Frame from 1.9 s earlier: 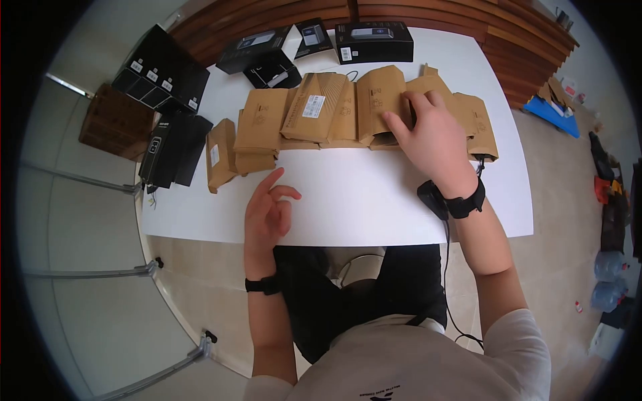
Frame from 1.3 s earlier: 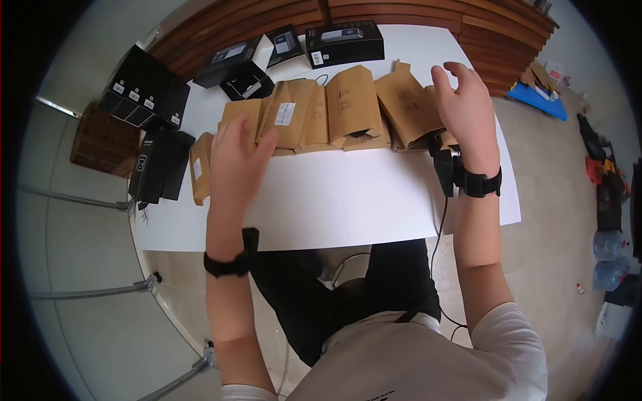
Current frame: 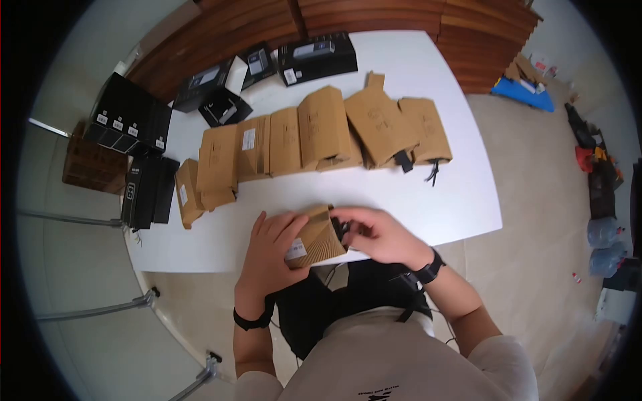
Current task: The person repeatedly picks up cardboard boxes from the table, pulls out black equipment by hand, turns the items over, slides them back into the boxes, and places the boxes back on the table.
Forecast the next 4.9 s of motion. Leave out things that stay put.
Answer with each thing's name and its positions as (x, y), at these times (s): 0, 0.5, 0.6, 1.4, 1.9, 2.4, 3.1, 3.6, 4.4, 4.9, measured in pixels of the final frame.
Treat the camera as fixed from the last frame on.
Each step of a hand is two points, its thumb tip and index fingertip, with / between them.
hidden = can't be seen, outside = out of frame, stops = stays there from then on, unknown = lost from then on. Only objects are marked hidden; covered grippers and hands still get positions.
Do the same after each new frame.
brown cardboard box with white label: (313, 238) (298, 232) (295, 230) (288, 226) (293, 230) (296, 229) (302, 229) (295, 226) (296, 226) (254, 142)
black pouch with white lettering and cord: (339, 231) (336, 225) (335, 222) (370, 195) (358, 213) (334, 221) (328, 229) (322, 220) (320, 220) hidden
left hand: (304, 263)/(304, 217) (294, 263)/(276, 220) (292, 260)/(271, 221) (287, 254)/(261, 220) (292, 258)/(271, 221) (293, 256)/(272, 222) (296, 257)/(277, 223) (291, 255)/(269, 221) (291, 254)/(270, 222) (264, 166)/(225, 149)
right hand: (350, 239)/(334, 213) (343, 239)/(336, 215) (345, 235)/(337, 213) (397, 195)/(386, 181) (390, 204)/(378, 186) (344, 225)/(343, 198) (342, 232)/(337, 224) (346, 235)/(338, 225) (355, 234)/(336, 216) (356, 230)/(339, 213)

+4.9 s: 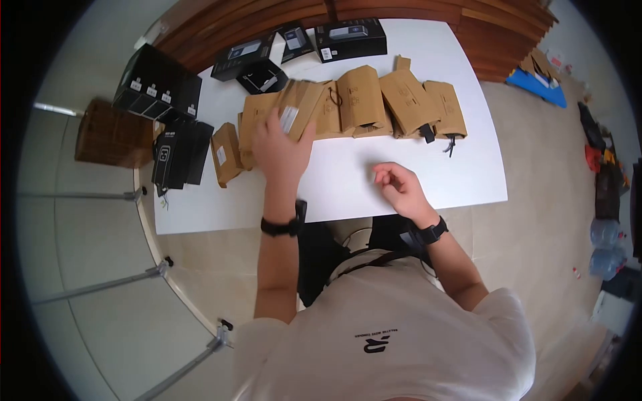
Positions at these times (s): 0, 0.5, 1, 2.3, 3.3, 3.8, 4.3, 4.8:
plain brown cardboard box: (256, 115) (255, 108) (254, 118) (340, 178) (338, 188) (334, 187) (325, 177) (329, 183)
left hand: (312, 128)/(276, 111) (294, 109)/(268, 100) (269, 139)/(240, 126) (327, 206)/(314, 167) (332, 212)/(319, 168) (329, 211)/(314, 164) (325, 204)/(309, 162) (331, 208)/(313, 161)
right hand: (386, 188)/(373, 172) (383, 186)/(373, 179) (380, 184)/(373, 179) (375, 184)/(363, 164) (375, 190)/(366, 162) (367, 194)/(355, 168) (372, 168)/(368, 160) (365, 178)/(360, 157)

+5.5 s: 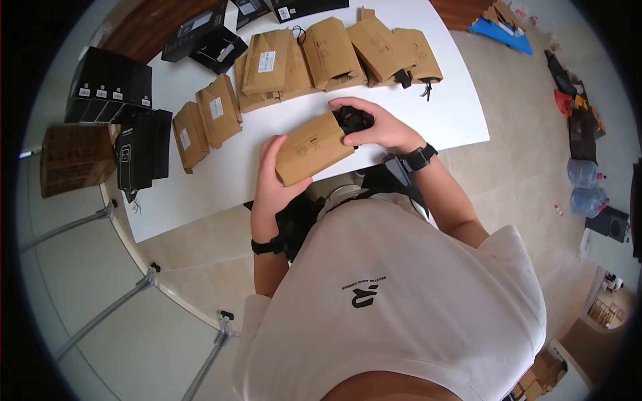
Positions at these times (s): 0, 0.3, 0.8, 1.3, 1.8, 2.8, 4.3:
plain brown cardboard box: (313, 148) (313, 142) (300, 121) (300, 121) (300, 121) (277, 140) (297, 145)
black strap bundle: (353, 120) (348, 120) (350, 117) (296, 144) (308, 154) (348, 114) (347, 131)
left hand: (308, 179)/(285, 136) (294, 170)/(274, 132) (289, 168)/(253, 132) (286, 136)/(275, 114) (320, 142)/(314, 120) (289, 153)/(254, 120) (302, 166)/(272, 137)
right hand: (349, 140)/(333, 104) (357, 124)/(345, 104) (358, 117)/(355, 91) (318, 156)/(315, 140) (321, 132)/(316, 117) (346, 118)/(338, 99) (336, 125)/(334, 128)

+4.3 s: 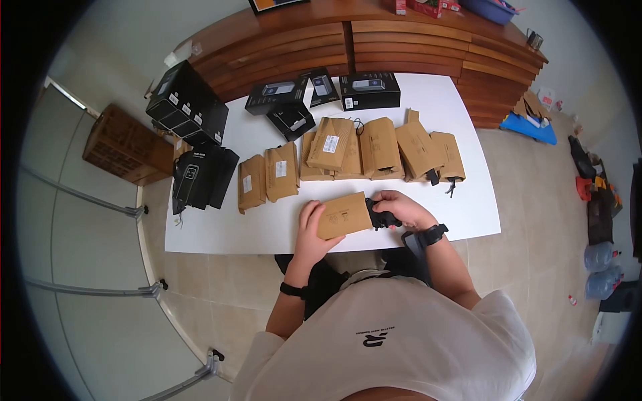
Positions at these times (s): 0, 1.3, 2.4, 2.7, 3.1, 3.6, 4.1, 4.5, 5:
plain brown cardboard box: (343, 216) (344, 214) (349, 216) (343, 213) (287, 174) (287, 171) (285, 159) stops
black strap bundle: (382, 214) (374, 198) (369, 199) (367, 199) hidden hidden hidden hidden hidden
left hand: (341, 236)/(323, 206) (342, 234)/(321, 204) (344, 238)/(329, 206) (339, 239)/(323, 210) (299, 197)/(266, 180) (299, 195)/(267, 178) (301, 180)/(268, 159) (297, 168)/(264, 153) (211, 165)/(218, 166)
right hand: (375, 208)/(373, 210) (383, 203)/(380, 197) (379, 227)/(365, 211) (374, 217)/(372, 197) (375, 219)/(374, 195) (375, 221)/(373, 199) (375, 221)/(372, 201) (373, 220)/(369, 204) (372, 221)/(367, 205)

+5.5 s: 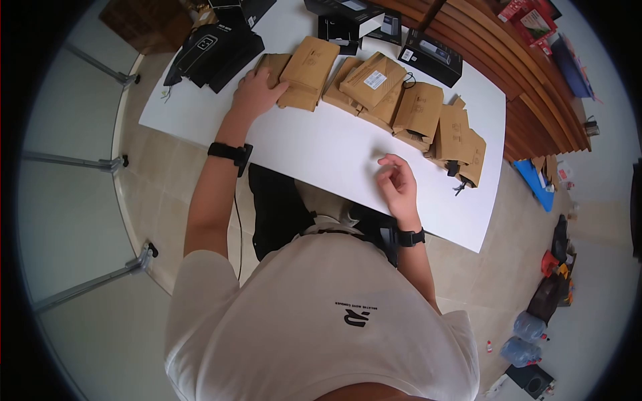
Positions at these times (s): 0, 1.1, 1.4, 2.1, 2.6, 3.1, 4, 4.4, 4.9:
small brown cardboard box with white label: (271, 68) (344, 155) (351, 161) (342, 157) (339, 147) (344, 150) (349, 159) (346, 154) (351, 158)
black pouch with white lettering: hidden (373, 161) (383, 168) (391, 158) (401, 149) (403, 149) (406, 158) (400, 153) (396, 157)
left hand: (283, 85)/(268, 70) (323, 173)/(338, 131) (334, 179)/(353, 139) (323, 176)/(337, 143) (320, 167)/(324, 133) (325, 166)/(332, 131) (324, 172)/(342, 140) (324, 171)/(342, 140) (328, 174)/(344, 145)
right hand: (382, 177)/(385, 157) (382, 179)/(382, 159) (383, 184)/(385, 160) (400, 170)/(399, 154) (425, 162)/(420, 152) (431, 160)/(424, 158) (428, 163)/(426, 152) (428, 164)/(424, 150) (400, 166)/(401, 151)

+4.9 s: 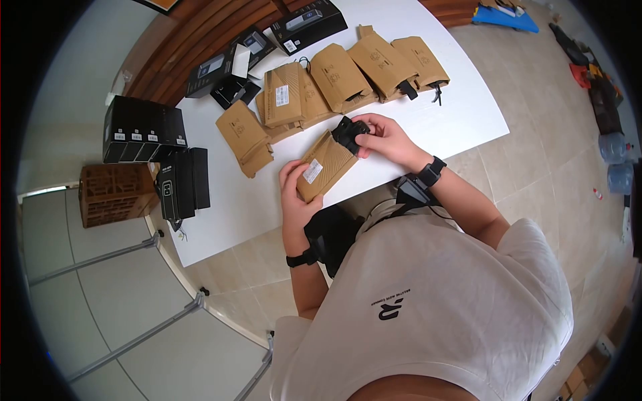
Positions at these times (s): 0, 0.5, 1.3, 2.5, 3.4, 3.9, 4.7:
small brown cardboard box with white label: (324, 166) (319, 165) (319, 165) (219, 169) stops
black pouch with white lettering: (350, 133) (340, 142) (341, 147) hidden hidden hidden hidden
plain brown cardboard box: (382, 63) (382, 63) (382, 63) (382, 63) (375, 60) (382, 59) (321, 164)
left hand: (320, 194)/(307, 165) (321, 190)/(299, 163) (322, 190)/(300, 163) (235, 180)/(210, 179) (277, 204)/(254, 200) (278, 206)/(256, 201) (298, 180)/(281, 160)
right hand: (358, 138)/(350, 124) (356, 145)/(349, 144) (355, 155)/(342, 149) (358, 161)/(351, 160) (375, 90)/(386, 49) (390, 82)/(399, 48) (357, 154)/(340, 139)

